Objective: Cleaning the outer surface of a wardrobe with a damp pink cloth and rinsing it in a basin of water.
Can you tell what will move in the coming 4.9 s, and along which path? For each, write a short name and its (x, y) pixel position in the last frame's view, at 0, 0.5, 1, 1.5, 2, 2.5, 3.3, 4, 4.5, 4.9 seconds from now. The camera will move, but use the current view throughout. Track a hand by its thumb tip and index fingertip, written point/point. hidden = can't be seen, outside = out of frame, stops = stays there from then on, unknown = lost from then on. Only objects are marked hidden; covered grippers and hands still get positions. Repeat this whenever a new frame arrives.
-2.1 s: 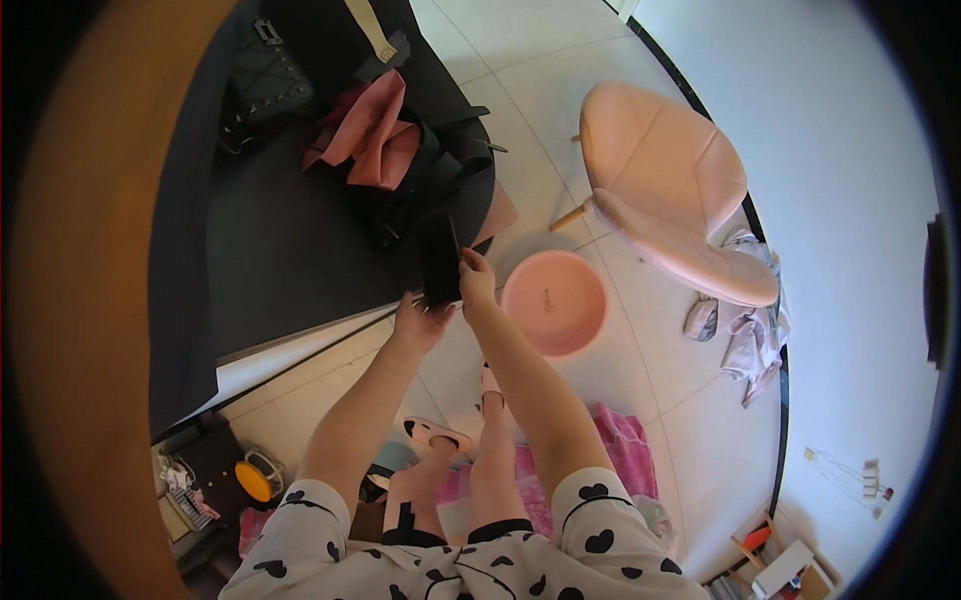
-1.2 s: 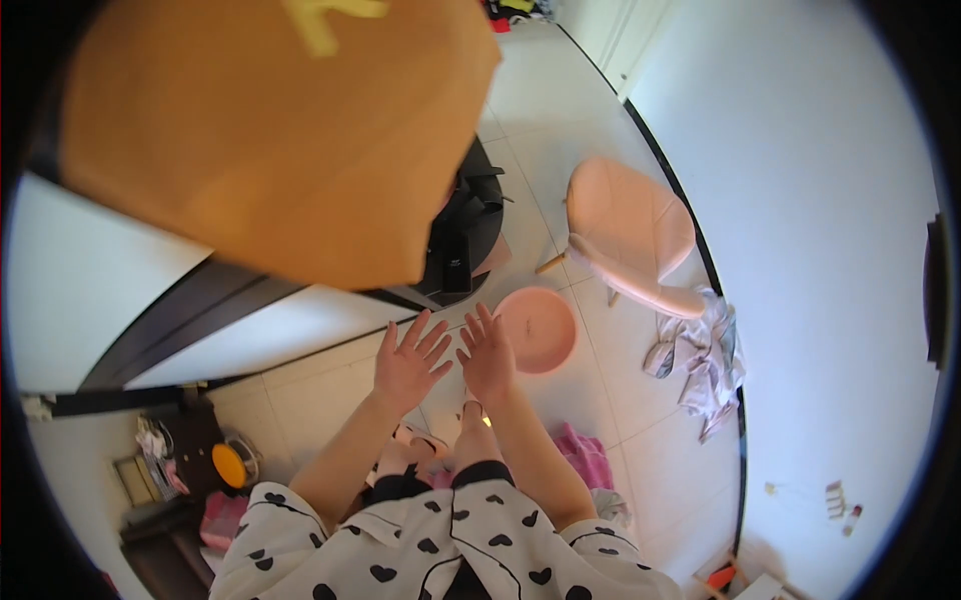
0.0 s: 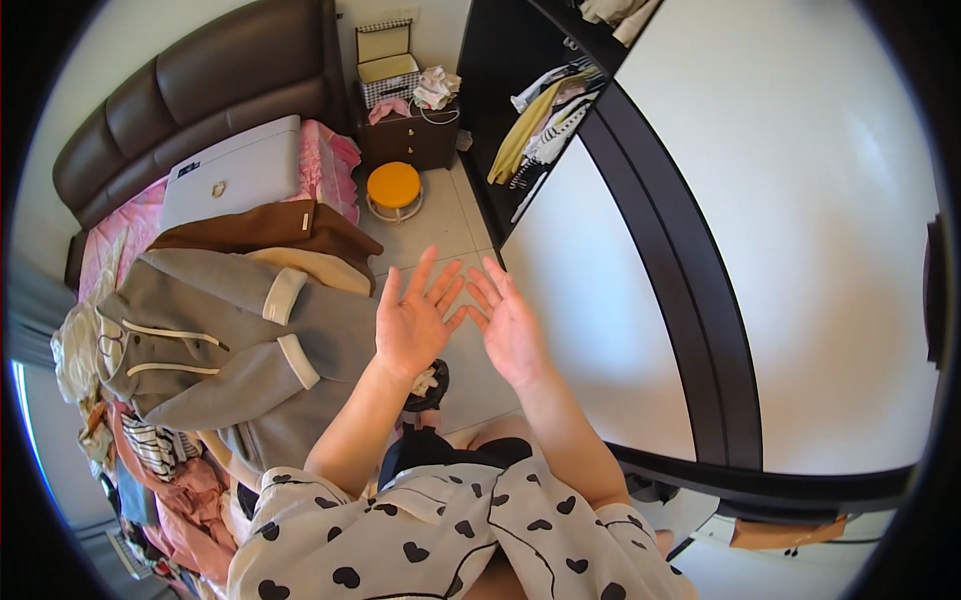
fluffy pink cloth: (389, 108) (389, 108) (389, 108) (389, 108) (389, 108) (381, 114) (475, 26) (588, 58) (648, 108) (641, 135)
left hand: (390, 270)/(431, 250) (420, 186)/(449, 174) (480, 112)/(494, 114) unknown
right hand: (507, 277)/(482, 263) (519, 183)/(493, 184) (542, 120)/(522, 127) (476, 78)/(463, 88) (399, 76)/(402, 85) (417, 93)/(417, 103) (498, 42)/(494, 47) (640, 88)/(624, 101) (701, 157)/(688, 146) (636, 158)/(664, 172)

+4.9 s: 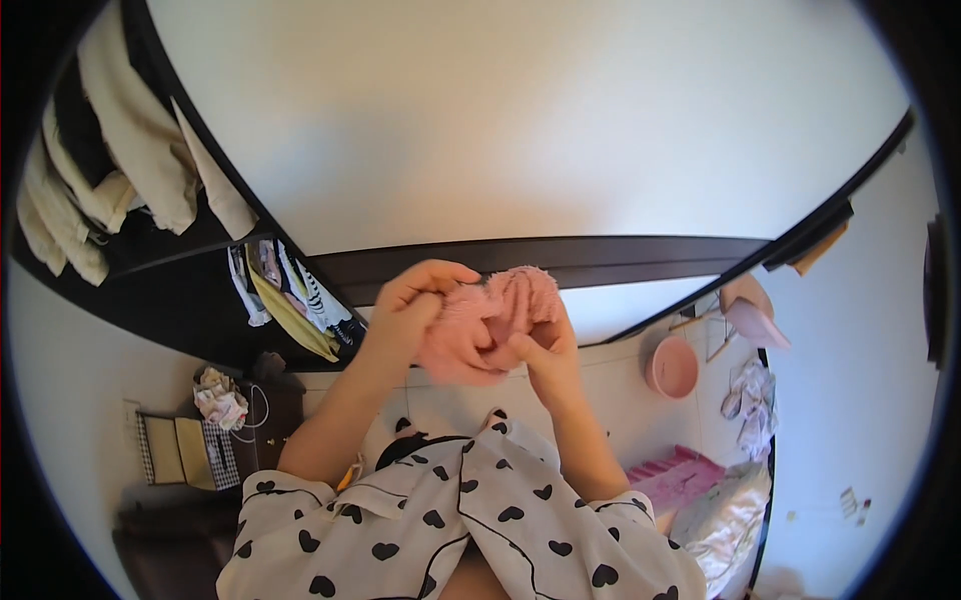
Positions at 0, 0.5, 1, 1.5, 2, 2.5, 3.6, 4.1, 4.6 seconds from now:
fluffy pink cloth: (483, 321) (486, 373) (477, 350) (410, 283) (371, 267) (386, 284) (392, 284) (407, 311) (405, 289)
left hand: (431, 306)/(462, 284) (429, 382)/(455, 374) (419, 365)/(422, 345) (346, 328)/(343, 311) (354, 287)/(335, 266) (371, 291)/(350, 275) (389, 294)/(370, 277) (406, 322)/(395, 308) (411, 297)/(394, 281)
right hand: (505, 333)/(521, 280) (529, 360)/(542, 324) (533, 360)/(550, 334) (444, 321)/(452, 300) (376, 277)/(380, 251) (395, 285)/(396, 267) (403, 285)/(399, 268) (416, 321)/(408, 309) (415, 294)/(407, 282)

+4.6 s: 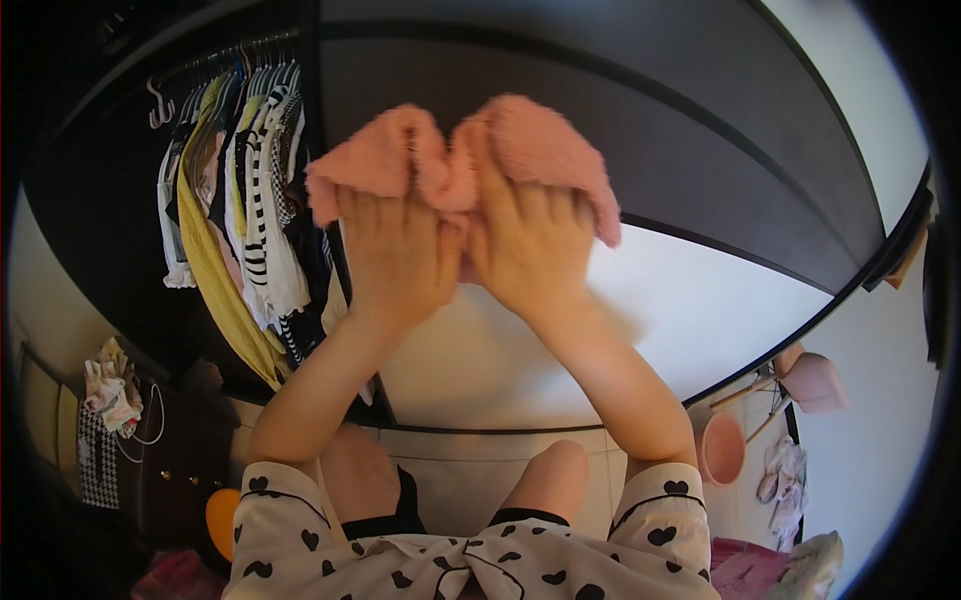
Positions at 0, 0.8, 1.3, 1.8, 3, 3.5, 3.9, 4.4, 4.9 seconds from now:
fluffy pink cloth: (463, 168) (440, 336) (507, 182) (568, 222) (629, 226) (612, 221) (442, 195) (421, 298) (406, 323)
left hand: (455, 228)/(432, 163) (422, 356)/(411, 331) (476, 233)/(474, 174) (514, 244)/(526, 185) (588, 278)/(603, 240) (558, 269)/(579, 222) (416, 260)/(391, 209) (386, 322)/(367, 289) (372, 349)/(359, 324)
right hand: (471, 212)/(474, 144) (446, 346)/(446, 315) (493, 230)/(512, 172) (592, 240)/(676, 208) (604, 263)/(629, 228) (586, 264)/(603, 223) (450, 247)/(456, 190) (448, 331)/(437, 293) (427, 355)/(410, 331)

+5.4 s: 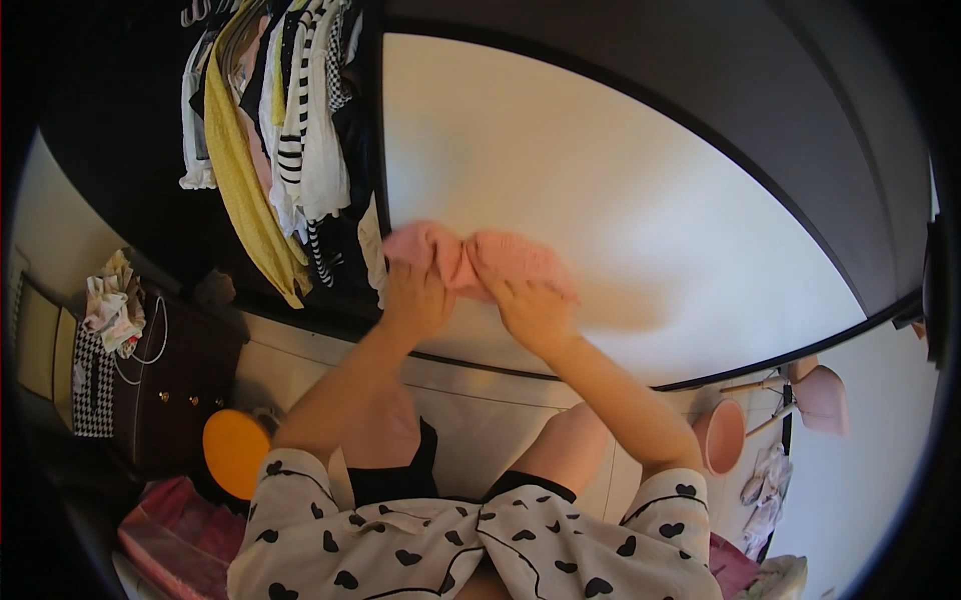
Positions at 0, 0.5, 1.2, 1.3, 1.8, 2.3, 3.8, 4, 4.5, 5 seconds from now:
fluffy pink cloth: (475, 261) (502, 284) (666, 191) (644, 232) (720, 187) (633, 250) (726, 259) (675, 293) (631, 363) (659, 291)
left hand: (447, 281)/(441, 245) (466, 302)/(468, 278) (625, 218)/(647, 174) (596, 259)/(621, 229) (678, 232)/(704, 189) (586, 259)/(595, 211) (697, 284)/(725, 262) (638, 312)/(654, 298) (613, 355)/(620, 346) (596, 221)/(597, 207)
right hand: (501, 295)/(481, 266) (516, 305)/(507, 277) (639, 223)/(683, 186) (610, 254)/(648, 221) (694, 218)/(736, 187) (636, 267)/(662, 232) (700, 257)/(720, 239) (649, 290)/(665, 273) (635, 366)/(644, 350) (702, 319)/(713, 290)

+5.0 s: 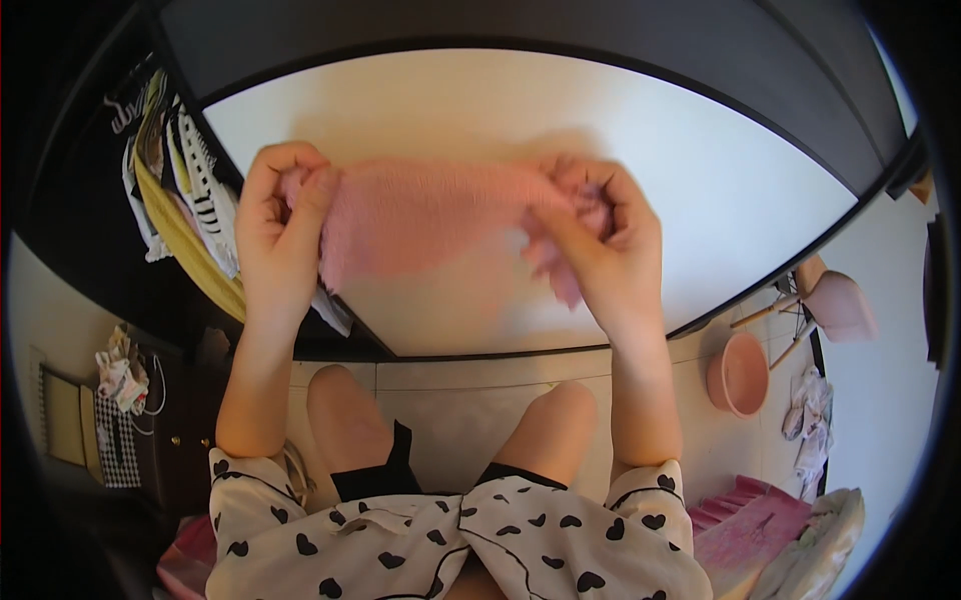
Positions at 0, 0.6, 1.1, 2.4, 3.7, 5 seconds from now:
fluffy pink cloth: (435, 213) (429, 261) (380, 209) (447, 208) (519, 238) (662, 201)
left hand: (328, 175)/(322, 163) (419, 279)/(411, 253) (373, 243)/(339, 210) (427, 243)/(421, 211) (496, 282)/(496, 244) (613, 232)/(645, 200)
right hand: (533, 230)/(545, 192) (448, 268)/(437, 270) (391, 222)/(373, 192) (441, 221)/(455, 182) (507, 252)/(518, 211) (645, 191)/(696, 179)

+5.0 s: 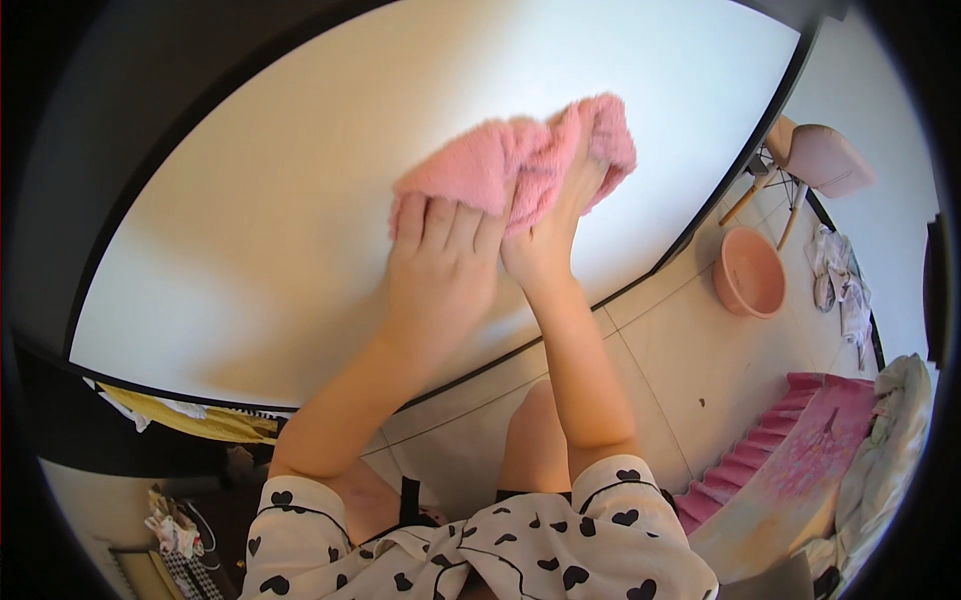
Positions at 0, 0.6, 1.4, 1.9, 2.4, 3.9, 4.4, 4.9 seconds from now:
fluffy pink cloth: (518, 165) (499, 308) (386, 378) (292, 372) (339, 392) (317, 394) (262, 382) (357, 399)
left hand: (474, 239)/(490, 179) (470, 346)/(471, 324) (368, 397)/(363, 384) (291, 393)/(262, 379) (337, 417)/(314, 406) (339, 415)/(318, 403) (293, 416)/(267, 402) (366, 416)/(339, 409)
right hand: (484, 167)/(558, 107) (494, 300)/(538, 271) (397, 383)/(391, 381) (319, 373)/(295, 345) (360, 391)/(339, 385) (320, 410)/(306, 409) (281, 407)/(253, 404) (362, 417)/(349, 415)

